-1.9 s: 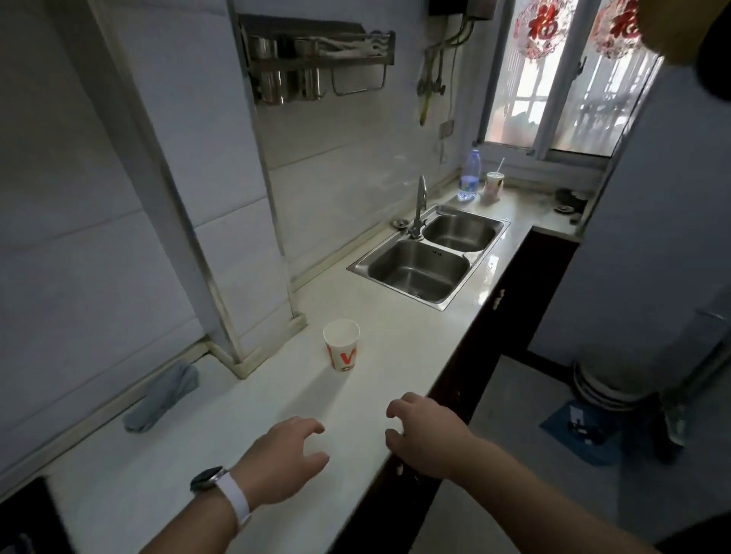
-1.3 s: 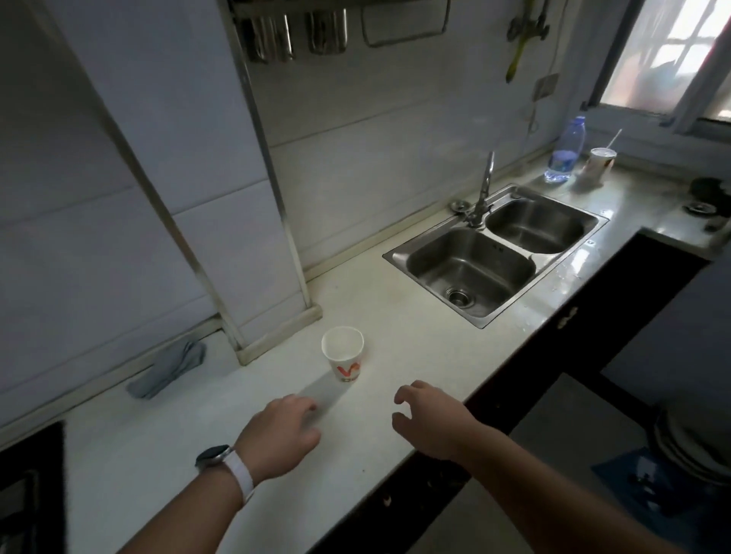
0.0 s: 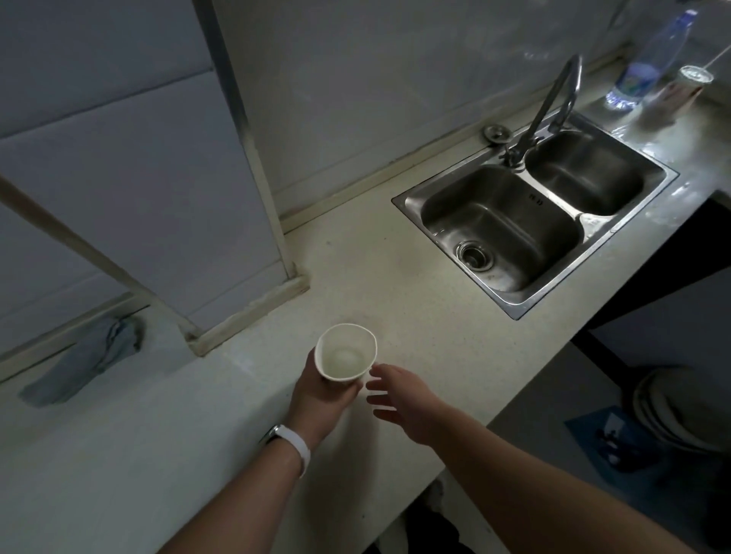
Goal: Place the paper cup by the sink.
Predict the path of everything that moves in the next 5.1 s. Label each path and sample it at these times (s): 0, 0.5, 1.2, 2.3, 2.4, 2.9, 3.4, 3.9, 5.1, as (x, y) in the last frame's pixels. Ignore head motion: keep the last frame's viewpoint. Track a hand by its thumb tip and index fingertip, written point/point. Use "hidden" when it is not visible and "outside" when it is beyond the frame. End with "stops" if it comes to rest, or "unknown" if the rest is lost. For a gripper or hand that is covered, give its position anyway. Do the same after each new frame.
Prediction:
white paper cup with red logo: (346, 355) (422, 334) outside outside outside outside outside (707, 65) (655, 114)
left hand: (363, 382)/(336, 345) (432, 373)/(419, 327) outside outside outside outside outside (717, 88)/(698, 70) (676, 122)/(640, 120)
right hand: (374, 367)/(368, 374) (441, 338)/(427, 356) outside outside outside outside outside outside/(722, 75) (672, 118)/(675, 115)

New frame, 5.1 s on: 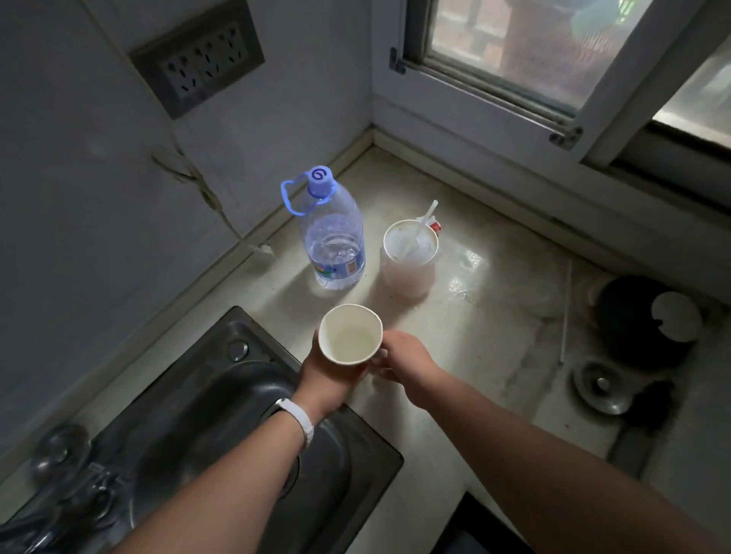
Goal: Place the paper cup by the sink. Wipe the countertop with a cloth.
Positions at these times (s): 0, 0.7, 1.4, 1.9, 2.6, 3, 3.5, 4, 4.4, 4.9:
left hand: (377, 363)/(345, 333) (316, 389)/(295, 352) outside outside unknown
right hand: (375, 348)/(373, 348) (404, 335)/(396, 341) outside outside unknown

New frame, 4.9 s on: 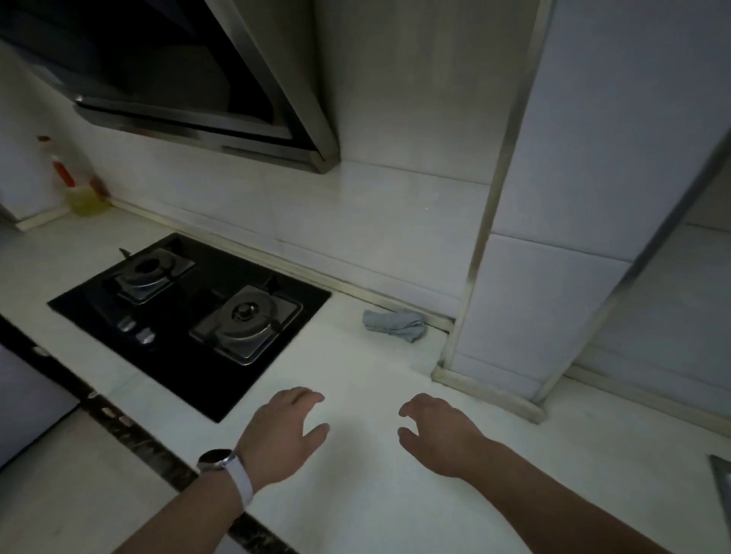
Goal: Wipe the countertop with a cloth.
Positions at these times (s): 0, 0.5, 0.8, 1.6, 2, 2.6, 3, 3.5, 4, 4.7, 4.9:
gray-blue cloth: (395, 324) (395, 324) (395, 324) (391, 326) (375, 356) (363, 420) (372, 462) (414, 508) (459, 496) (480, 418) (484, 412)
left hand: (328, 424)/(323, 397) (353, 344)/(355, 331) (366, 332)/(369, 315) (374, 343)/(386, 330) (367, 369)/(379, 352) (355, 433)/(371, 421) (365, 477)/(377, 470) outside/(401, 552) (441, 519)/(456, 502) (470, 425)/(484, 408) (474, 419)/(488, 402)
right hand: (399, 424)/(398, 406) (381, 370)/(392, 360) (384, 345)/(395, 326) (392, 343)/(397, 320) (376, 379)/(383, 354) (358, 446)/(368, 422) (361, 481)/(374, 466) (412, 544)/(418, 516) (460, 528)/(468, 492) (481, 438)/(489, 416) (488, 432)/(495, 410)

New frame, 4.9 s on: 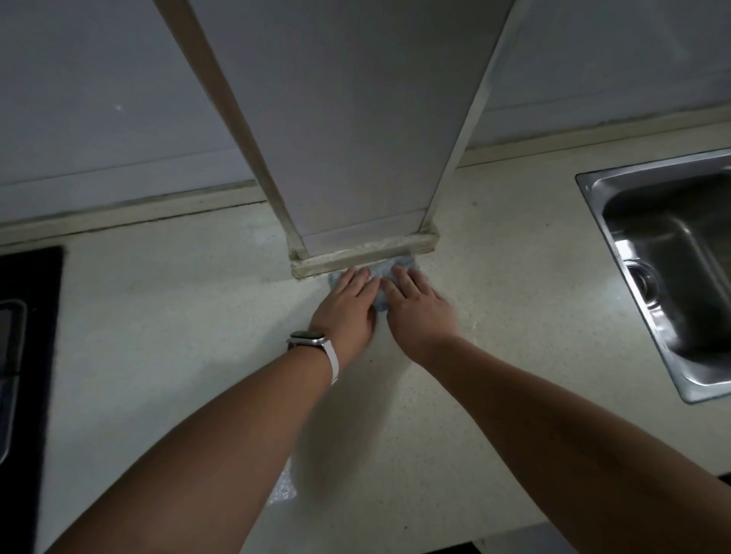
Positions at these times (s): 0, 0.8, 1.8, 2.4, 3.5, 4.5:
gray-blue cloth: (376, 280) (435, 283) (469, 385) (493, 458) (556, 392) (496, 268)
left hand: (370, 297)/(374, 265) (424, 302)/(435, 271) (455, 421)/(468, 373) (488, 496)/(497, 446) (538, 422)/(552, 377) (480, 289)/(491, 259)
right hand: (391, 300)/(385, 268) (458, 302)/(446, 274) (498, 406)/(480, 369) (520, 490)/(503, 441) (590, 420)/(563, 377) (525, 289)/(504, 257)

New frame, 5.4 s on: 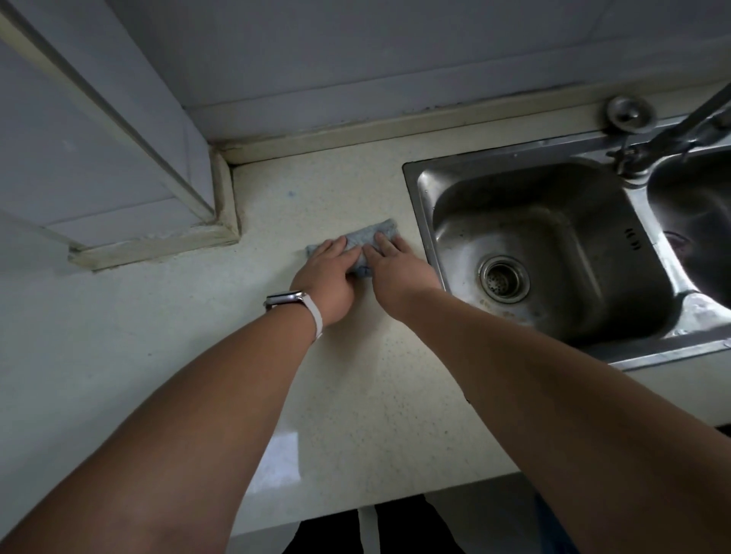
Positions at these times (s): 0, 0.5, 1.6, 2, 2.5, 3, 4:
gray-blue cloth: (355, 247) (401, 325) (367, 407) (259, 407) (117, 433) outside (14, 230)
left hand: (343, 270)/(356, 238) (387, 351)/(404, 314) (354, 452)/(362, 405) (244, 443)/(261, 399) (98, 470)/(117, 429) outside outside/(11, 241)
right hand: (384, 270)/(369, 234) (432, 350)/(414, 311) (389, 427)/(379, 389) (278, 427)/(270, 386) (133, 457)/(137, 421) outside (28, 248)/(29, 230)

